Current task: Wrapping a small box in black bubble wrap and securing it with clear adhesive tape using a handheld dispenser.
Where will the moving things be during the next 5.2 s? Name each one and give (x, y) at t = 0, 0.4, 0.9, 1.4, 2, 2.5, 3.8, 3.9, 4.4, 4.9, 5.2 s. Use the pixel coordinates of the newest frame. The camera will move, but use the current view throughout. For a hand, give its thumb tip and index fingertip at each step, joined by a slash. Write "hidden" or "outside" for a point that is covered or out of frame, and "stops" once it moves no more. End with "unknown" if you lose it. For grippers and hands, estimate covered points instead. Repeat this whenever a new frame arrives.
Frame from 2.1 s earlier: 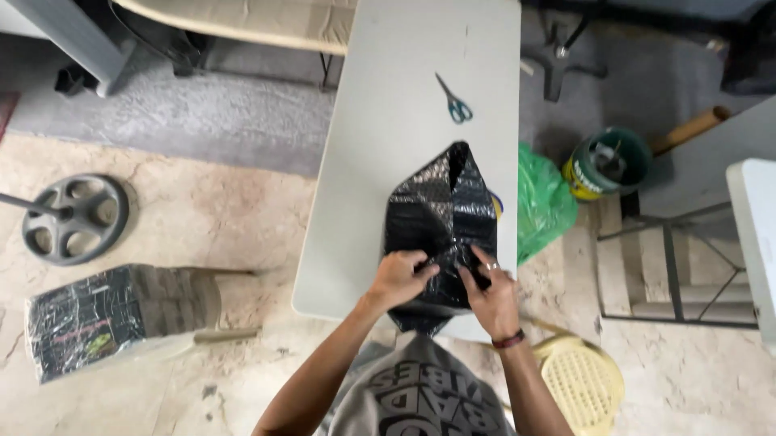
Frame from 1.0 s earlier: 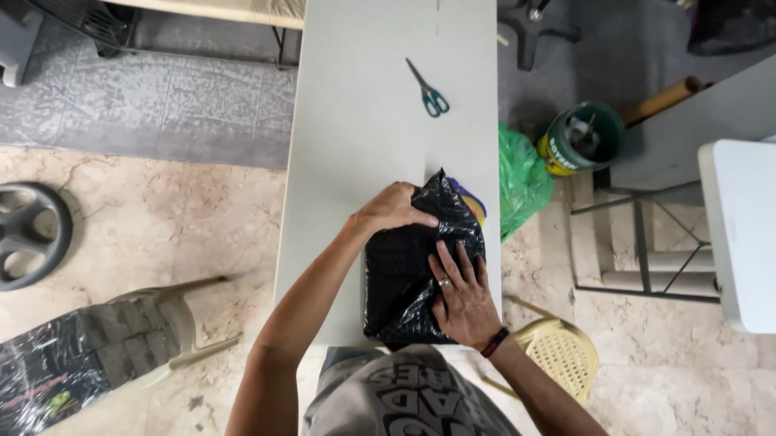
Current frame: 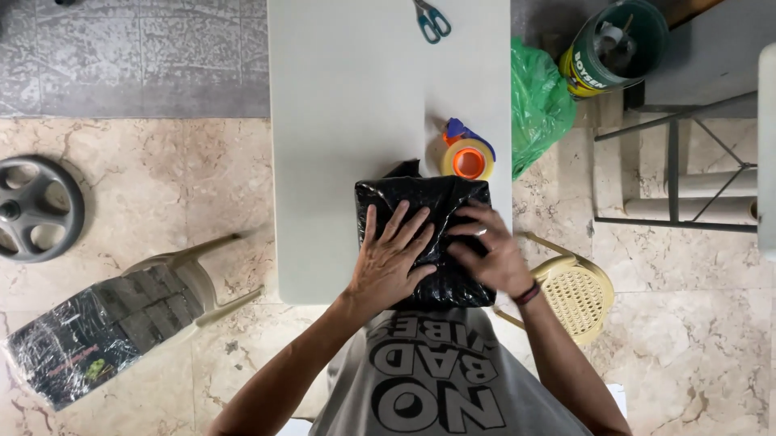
box wrapped in black bubble wrap: (424, 240) (440, 240) (434, 243) (392, 270) (390, 261) (419, 262) hidden hidden hidden (411, 314) (425, 310)
blue and orange tape dispenser with clear tape: (467, 154) (464, 151) (560, 131) (435, 226) (419, 295) (418, 349) (400, 325) (401, 329) (402, 344) (404, 360) (405, 368)
left hand: (439, 266)/(433, 227) (438, 257)/(440, 234) (438, 252)/(439, 238) (426, 257)/(430, 246) (417, 251)/(413, 245) (408, 236)/(401, 240) unknown
right hand: (456, 235)/(459, 219) (464, 163)/(483, 138) (569, 137)/(559, 121) (430, 208)/(452, 183) (407, 268)/(425, 256) (398, 367)/(422, 331) (378, 337)/(403, 317) (387, 315)/(400, 304) (409, 298)/(423, 286) (377, 358)/(415, 342) (379, 369)/(416, 354)

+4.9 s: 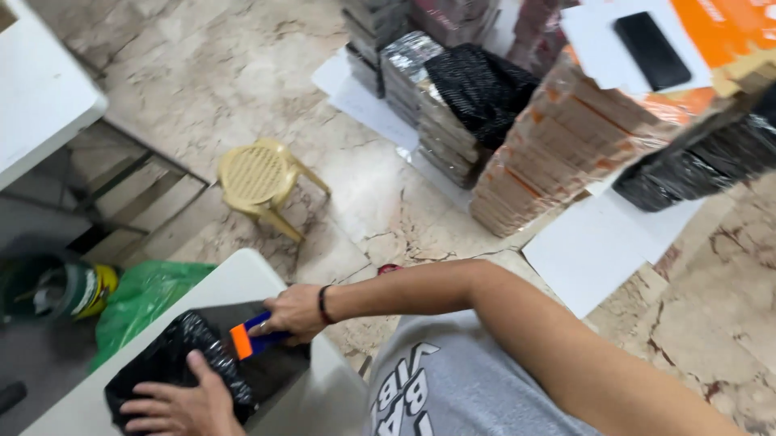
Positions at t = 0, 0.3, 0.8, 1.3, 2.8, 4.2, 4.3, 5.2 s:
box wrapped in black bubble wrap: (204, 369) (183, 368) (167, 360) (148, 397) (132, 409) (188, 390) (195, 388) (196, 387)
blue and orange tape dispenser with clear tape: (257, 334) (256, 334) (244, 325) (249, 325) (185, 296) (171, 290) (194, 279) (281, 231)
left hand: (194, 355)/(134, 394) (209, 361)/(145, 395) (204, 356)/(137, 387) (210, 360)/(142, 393) (149, 324)/(157, 318) (112, 378)/(121, 369) (116, 378)/(120, 370) (260, 314)/(253, 304)
right hand: (285, 344)/(245, 333) (281, 343)/(244, 331) (274, 326)/(237, 320) (277, 325)/(239, 326) (221, 291)/(168, 295) (175, 295)/(160, 298) (199, 282)/(183, 281) (265, 242)/(265, 243)

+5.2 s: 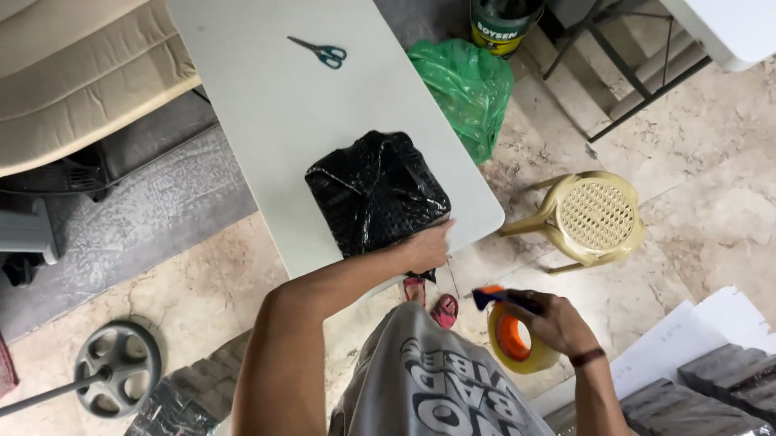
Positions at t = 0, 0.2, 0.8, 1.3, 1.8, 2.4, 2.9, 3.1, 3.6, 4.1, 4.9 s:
blue and orange tape dispenser with clear tape: (514, 325) (514, 309) (432, 245) (416, 203) (418, 204) (465, 287) (479, 311) (481, 307) (431, 250) (396, 201) (449, 283)
left hand: (430, 260)/(442, 250) (476, 264)/(484, 259) (414, 199)/(419, 204) (366, 106)/(373, 109) (398, 128)/(402, 112) (414, 151)/(410, 130) (434, 236)/(445, 182) (451, 256)/(449, 212) (413, 208)/(417, 217) (360, 122)/(363, 125) (396, 145)/(393, 121)
right hand: (505, 307)/(504, 296) (509, 331)/(522, 290) (432, 275)/(439, 234) (407, 226)/(423, 189) (412, 222)/(420, 188) (454, 310)/(462, 273) (458, 298)/(468, 289) (476, 318)/(481, 283) (432, 282)/(437, 240) (389, 225)/(401, 190) (443, 309)/(449, 270)

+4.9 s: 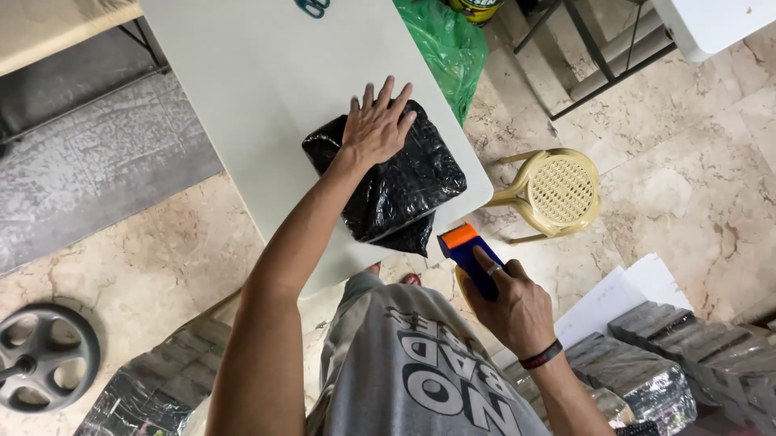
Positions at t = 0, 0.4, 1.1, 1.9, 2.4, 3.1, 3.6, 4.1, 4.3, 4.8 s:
blue and orange tape dispenser with clear tape: (473, 262) (482, 274) (449, 284) (384, 196) (395, 199) (451, 306) (420, 299) (364, 243) (369, 233) (359, 201)
left hand: (414, 114)/(408, 86) (437, 209)/(446, 155) (426, 245)/(428, 242) (335, 95)/(333, 90) (377, 125)/(372, 87) (398, 226)/(412, 173) (400, 275)/(402, 258) (346, 200)/(350, 197) (304, 118)/(308, 116) (327, 108)/(307, 64)
right hand: (466, 287)/(472, 248) (457, 272)/(471, 255) (443, 310)/(454, 273) (378, 221)/(384, 184) (389, 225)/(396, 188) (433, 281)/(447, 268) (418, 327)/(425, 290) (366, 282)/(368, 238) (363, 263)/(372, 221) (351, 227)/(366, 193)

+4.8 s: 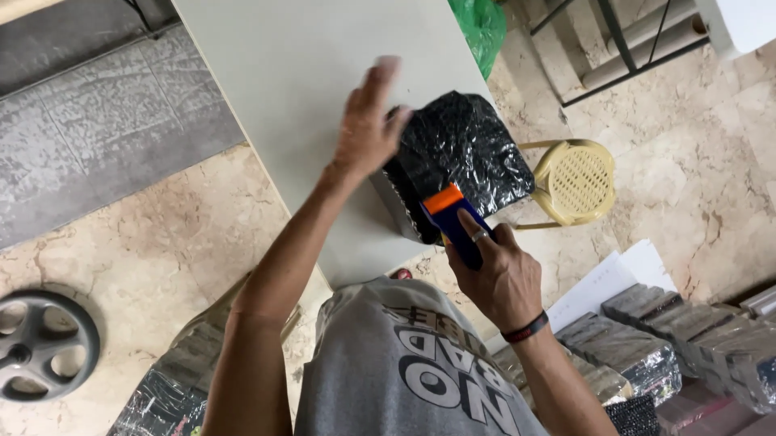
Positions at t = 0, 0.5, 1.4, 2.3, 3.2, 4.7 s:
blue and orange tape dispenser with clear tape: (458, 224) (494, 307) (506, 353) (415, 250) (450, 279) (524, 391)
left hand: (408, 116)/(394, 68) (458, 168)/(451, 118) (477, 312)/(472, 293) (354, 116)/(357, 110) (424, 155)/(435, 126) (444, 259)/(483, 204)
right hand: (451, 250)/(465, 215) (487, 330)/(501, 293) (499, 376)/(518, 347) (408, 278)/(423, 240) (439, 310)/(456, 271) (519, 382)/(517, 396)

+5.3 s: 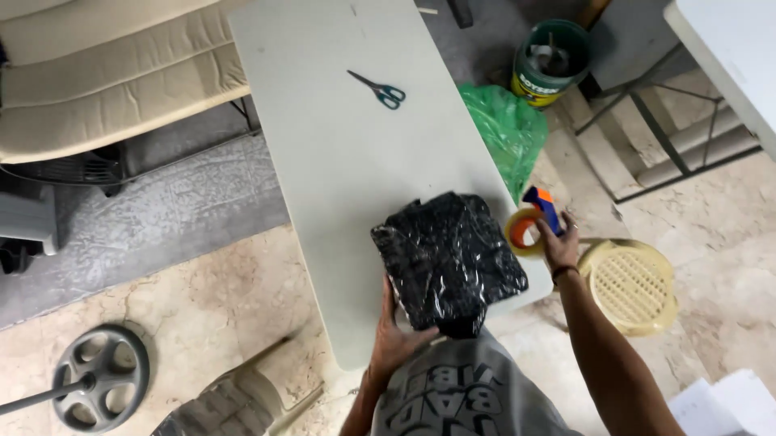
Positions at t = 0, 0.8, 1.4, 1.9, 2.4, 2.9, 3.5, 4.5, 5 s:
box wrapped in black bubble wrap: (446, 260) (448, 270) (444, 260) (422, 272) (417, 268) (404, 261) (402, 262) (401, 251) (405, 267)
blue and orange tape dispenser with clear tape: (533, 223) (459, 157) stops
left hand: (441, 329)/(384, 271) (407, 298)/(389, 275) (391, 292)/(402, 282) (365, 293)/(380, 315) (354, 285)/(368, 280) (331, 252)/(326, 234) (398, 351)/(423, 329) (394, 258)/(377, 227) (383, 218)/(380, 213)
right hand: (540, 219)/(562, 210) (471, 191)/(487, 212) (490, 219)/(473, 221) (496, 240)/(484, 248) (448, 210)/(448, 228) (440, 232)/(455, 255) (455, 354)/(435, 324) (418, 311)/(410, 299) (397, 296)/(374, 252)

